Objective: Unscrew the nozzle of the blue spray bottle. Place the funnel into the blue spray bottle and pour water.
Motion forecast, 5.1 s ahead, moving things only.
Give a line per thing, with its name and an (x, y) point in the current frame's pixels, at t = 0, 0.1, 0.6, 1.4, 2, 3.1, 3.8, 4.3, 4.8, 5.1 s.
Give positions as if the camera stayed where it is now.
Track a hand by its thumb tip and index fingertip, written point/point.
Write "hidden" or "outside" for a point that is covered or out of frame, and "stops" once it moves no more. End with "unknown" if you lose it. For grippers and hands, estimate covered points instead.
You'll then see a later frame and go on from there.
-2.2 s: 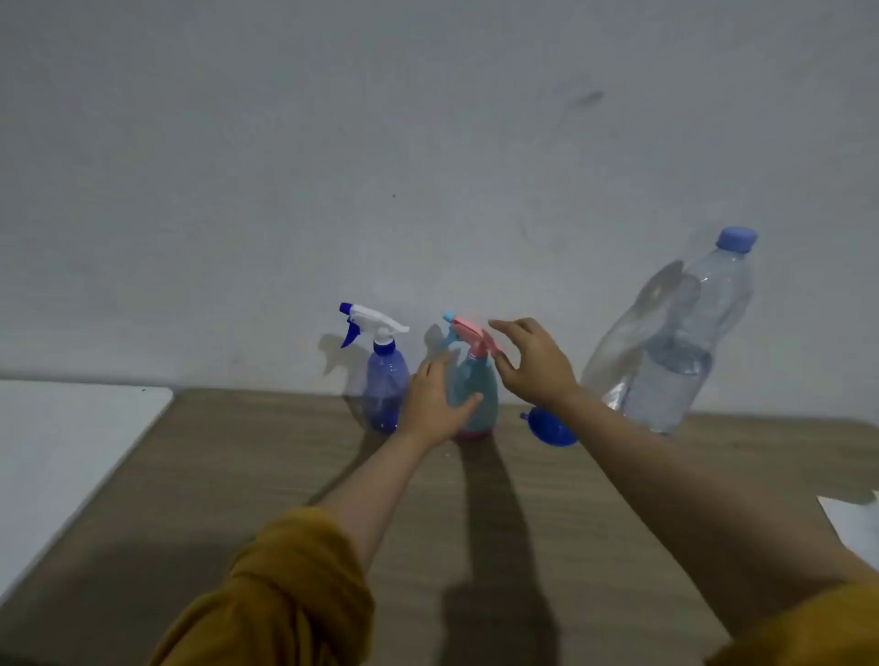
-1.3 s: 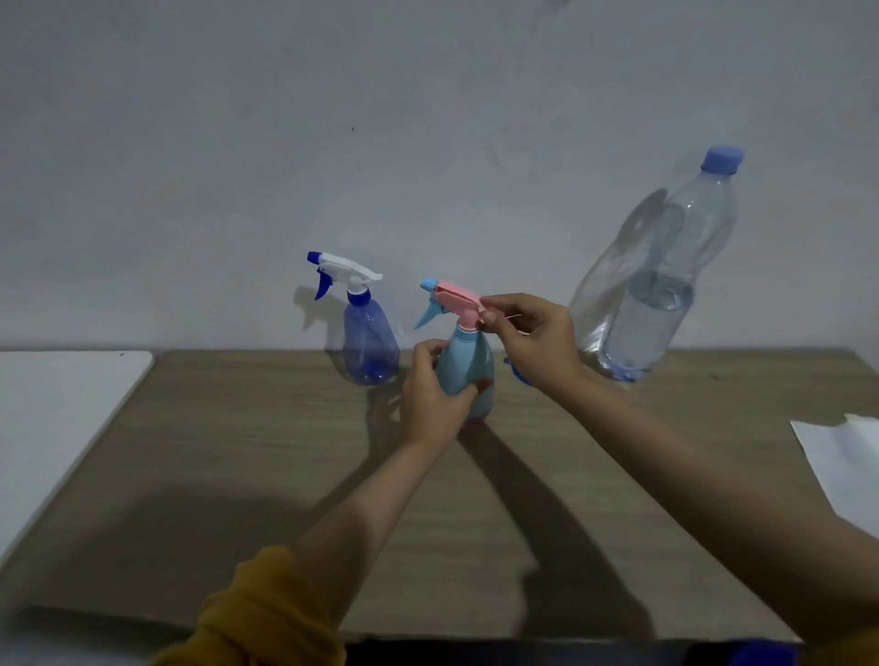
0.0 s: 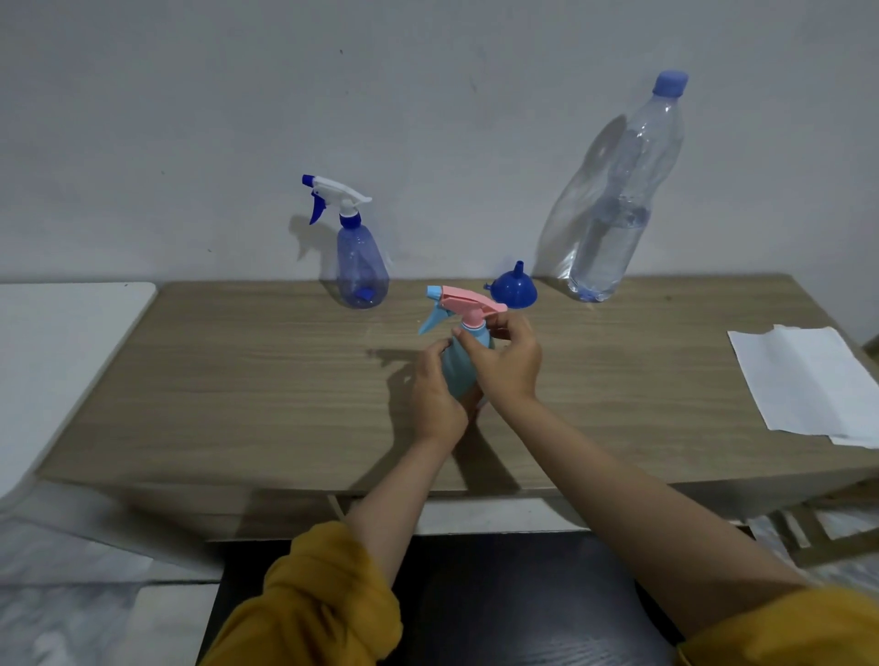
pink and blue spray nozzle: (464, 305) (464, 304) (464, 314) (470, 314) (470, 312) (470, 311) (471, 309) (543, 152) (531, 323) (518, 361)
left hand: (489, 386)/(449, 344) (486, 373)/(451, 343) (490, 388)/(448, 345) (488, 390)/(452, 347) (492, 375)/(454, 348) (491, 388)/(454, 346) (470, 359)/(467, 354) (489, 381)/(451, 349) stops
right hand: (458, 328)/(480, 323) (460, 329)/(480, 323) (461, 338)/(478, 318) (455, 340)/(476, 315) (458, 334)/(476, 320) (462, 337)/(480, 318) (466, 336)/(472, 309) (531, 181)/(554, 172) (541, 334)/(553, 344) (528, 366)/(545, 361)

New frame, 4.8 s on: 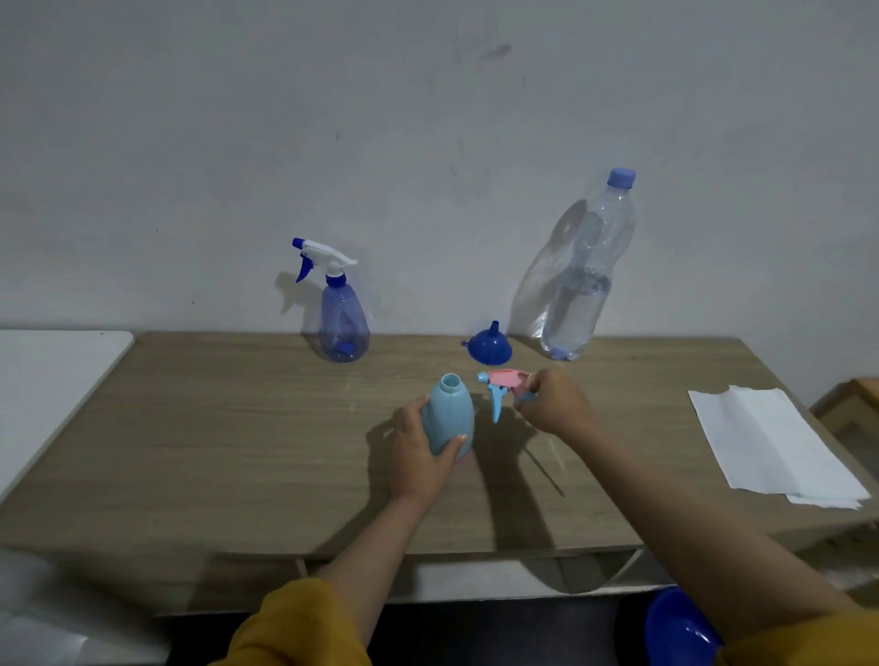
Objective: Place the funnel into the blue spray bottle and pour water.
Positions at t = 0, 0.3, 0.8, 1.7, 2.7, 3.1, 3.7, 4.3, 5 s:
pink and blue spray nozzle: (505, 382) (493, 419) stops
blue plastic funnel: (489, 346) (489, 346) (491, 344) (477, 313) (456, 362) stops
large clear water bottle: (586, 272) (586, 272) (586, 272) (586, 272) (586, 272) (586, 272) (608, 272) (616, 286) (633, 364)
small blue bottle cap: (622, 177) (622, 177) (622, 177) (622, 177) (622, 177) (622, 177) (622, 177) (658, 195) (714, 252)
left hand: (462, 440)/(426, 404) (463, 438)/(425, 401) (464, 438)/(425, 397) (464, 438)/(424, 402) (464, 439)/(426, 407) (483, 443)/(426, 418) (644, 289)/(592, 245) (647, 258)/(598, 238) (679, 337)/(619, 302)
right hand: (515, 393)/(526, 402) (503, 423)/(520, 418) (498, 353)/(477, 316) (468, 321)/(461, 272) (457, 401)/(479, 361) (507, 389)/(523, 334) (633, 195)/(638, 156) (641, 204)/(647, 194) (664, 257)/(684, 250)

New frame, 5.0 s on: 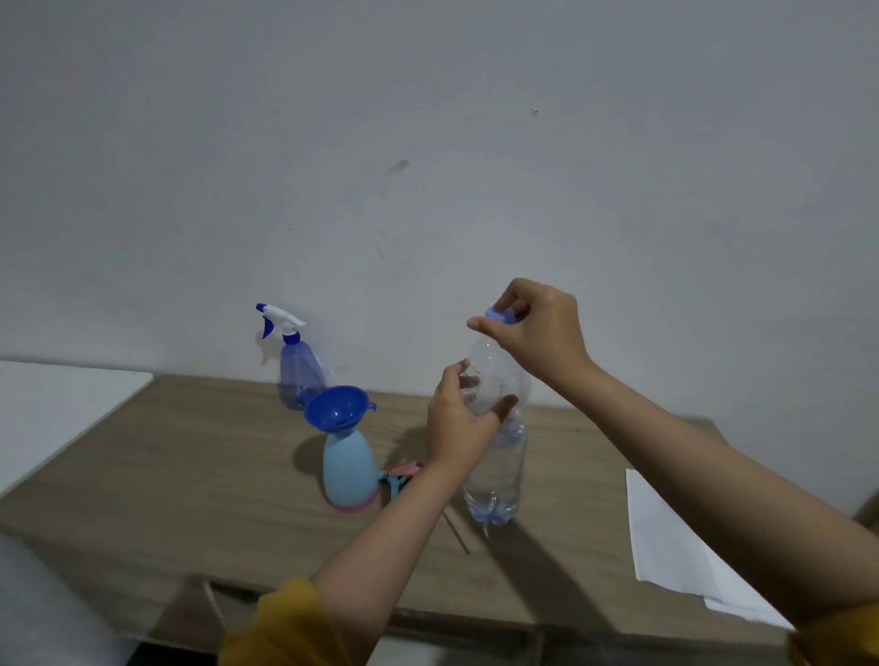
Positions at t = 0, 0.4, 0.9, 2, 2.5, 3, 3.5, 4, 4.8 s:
large clear water bottle: (496, 423) (499, 425) (498, 424) (498, 424) (494, 421) (497, 414) (497, 416) (459, 413) (450, 484)
small blue bottle cap: (500, 317) (503, 317) (502, 316) (504, 311) (573, 380) (559, 544) (534, 545) stops
left hand: (516, 397)/(472, 362) (515, 399)/(480, 364) (513, 395)/(474, 359) (513, 397)/(475, 362) (509, 397)/(471, 364) (514, 399)/(473, 363) (506, 389)/(465, 356) (370, 421)/(322, 379) (356, 426)/(329, 386)
right hand: (467, 321)/(497, 316) (493, 329)/(502, 320) (488, 325)/(501, 307) (486, 321)/(487, 303) (553, 383)/(561, 377) (552, 558)/(554, 523) (499, 436)/(543, 382) (417, 391)/(453, 314) (393, 434)/(380, 347)

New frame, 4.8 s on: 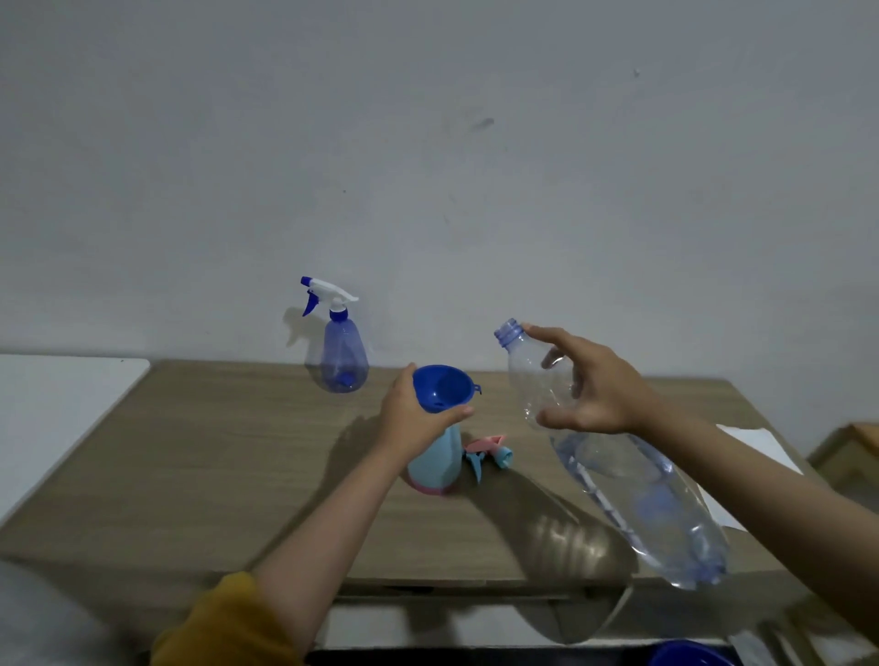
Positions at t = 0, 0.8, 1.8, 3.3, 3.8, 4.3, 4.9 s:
large clear water bottle: (604, 460) (603, 493) (617, 490) (612, 390) (606, 389) stops
left hand: (471, 408)/(419, 367) (467, 418)/(424, 365) (466, 415)/(422, 363) (470, 411)/(420, 365) (471, 410)/(421, 365) (470, 423)/(414, 371) (454, 443)/(432, 412)
right hand: (538, 415)/(523, 325) (510, 447)/(477, 368) (511, 443)/(476, 372) (577, 356)/(608, 270) (585, 363)/(650, 297) (484, 380)/(485, 333) (430, 406)/(410, 346)

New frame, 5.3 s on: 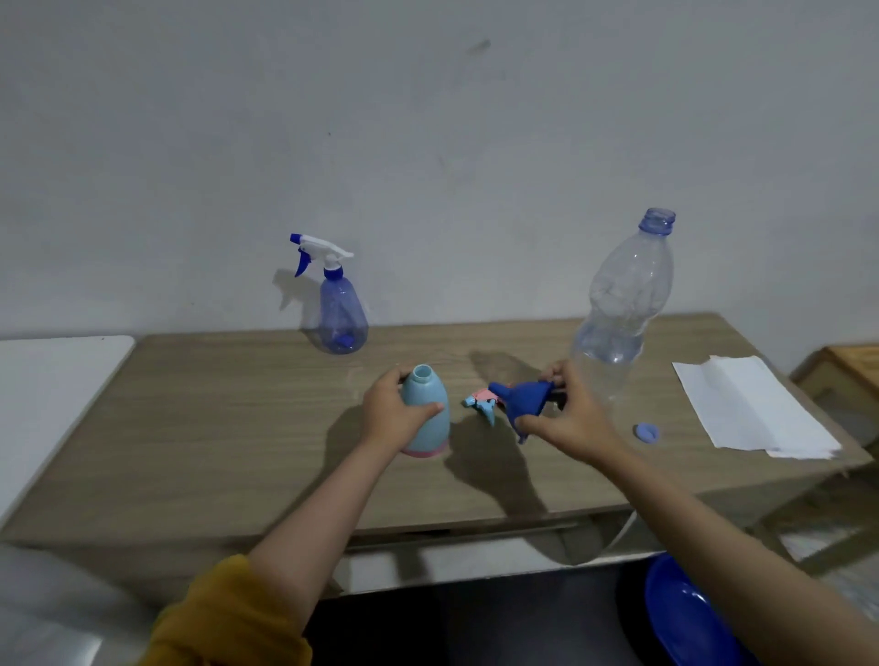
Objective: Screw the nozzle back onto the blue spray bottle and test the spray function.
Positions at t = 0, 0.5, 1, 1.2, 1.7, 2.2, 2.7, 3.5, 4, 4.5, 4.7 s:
pink and blue spray nozzle: (482, 400) (482, 400) (490, 398) (488, 397) (480, 283) (427, 266) (402, 359) (423, 350) stops
blue plastic funnel: (525, 402) (504, 466) stops
left hand: (441, 407)/(416, 377) (434, 411)/(408, 379) (432, 410)/(405, 379) (431, 413)/(404, 379) (434, 414)/(409, 380) (432, 413)/(407, 378) (427, 414)/(404, 373) (433, 412)/(406, 378) (428, 409)/(412, 379) (419, 412)/(407, 382) (416, 406)/(407, 380)
right hand: (518, 428)/(539, 387) (484, 493)/(524, 445) (502, 400)/(503, 390) (501, 398)/(502, 389) (477, 312)/(486, 269) (419, 301)/(436, 253) (400, 388)/(416, 347) (412, 386)/(423, 367) (405, 382)/(411, 369) (401, 382)/(413, 370) (400, 380)/(420, 372)

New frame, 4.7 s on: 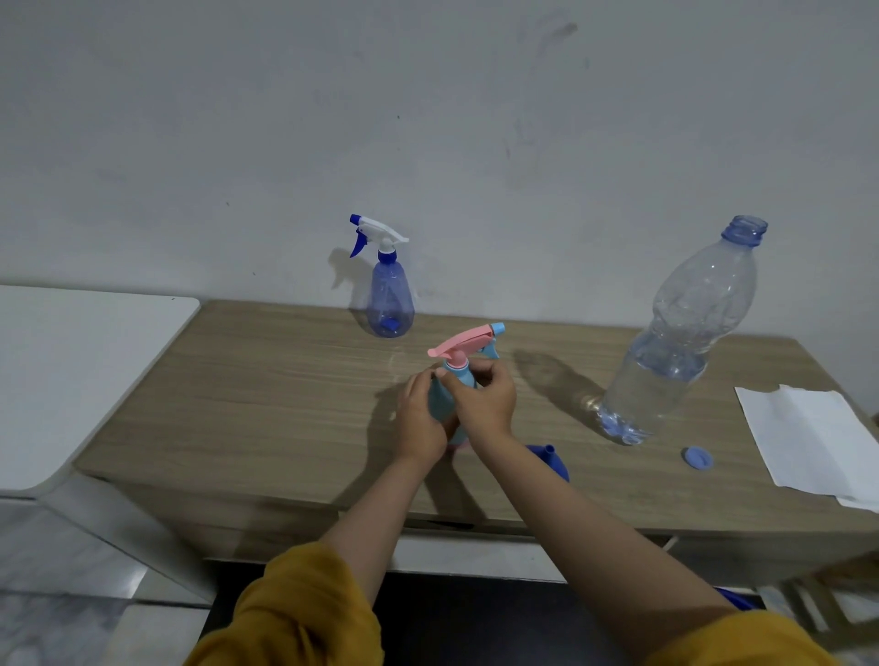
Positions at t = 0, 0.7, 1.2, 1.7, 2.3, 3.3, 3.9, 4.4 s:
light blue spray bottle body: (446, 402) (446, 402) (450, 406) (448, 404) (438, 426) (456, 534) (484, 478) (482, 370)
pink and blue spray nozzle: (467, 343) (467, 343) (466, 343) (468, 343) (447, 341) (386, 441) (455, 371) (483, 273)
left hand: (455, 397)/(449, 371) (460, 395)/(447, 377) (460, 412)/(446, 371) (456, 416)/(445, 374) (367, 462)/(336, 431) (301, 484)/(250, 453) (402, 444)/(360, 399) (495, 382)/(466, 333)
right hand: (442, 369)/(463, 364) (442, 370)/(458, 360) (447, 373)/(452, 361) (449, 377)/(490, 370) (430, 364)/(429, 347) (382, 479)/(387, 466) (441, 389)/(449, 397) (456, 269)/(480, 257)

